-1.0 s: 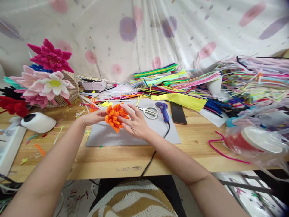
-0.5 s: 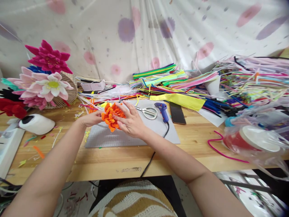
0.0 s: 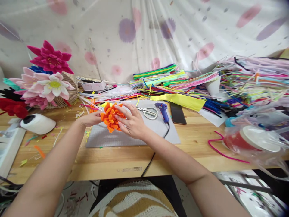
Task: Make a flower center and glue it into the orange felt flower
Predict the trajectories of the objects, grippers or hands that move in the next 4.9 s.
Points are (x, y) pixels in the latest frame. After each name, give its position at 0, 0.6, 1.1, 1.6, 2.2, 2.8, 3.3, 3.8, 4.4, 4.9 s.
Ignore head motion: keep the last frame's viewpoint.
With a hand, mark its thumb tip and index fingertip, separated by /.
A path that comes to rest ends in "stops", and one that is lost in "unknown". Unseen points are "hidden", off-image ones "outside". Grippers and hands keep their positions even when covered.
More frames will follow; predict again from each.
orange fuzzy flower: (112, 117) (114, 117) (116, 113) (117, 114) (117, 113) (110, 111) (110, 113) (111, 115) (112, 117) (113, 117)
silver scissors: (146, 112) (146, 112) (146, 112) (146, 112) (142, 110) (143, 113) (135, 118) (132, 115) (134, 117) (134, 116)
left hand: (109, 121)/(111, 120) (110, 120)/(109, 120) (112, 117)/(113, 113) (119, 118)/(106, 106) (117, 113)/(109, 108) (112, 111)/(103, 107) (111, 112)/(103, 108) (114, 115)/(107, 110) stops
right hand: (118, 123)/(114, 119) (119, 122)/(116, 118) (123, 113)/(126, 102) (119, 112)/(122, 105) (143, 110)/(141, 107) (149, 120)/(149, 117) (138, 121)/(139, 117) (135, 117)/(138, 114) (139, 119)/(140, 115) (139, 118)/(141, 114)

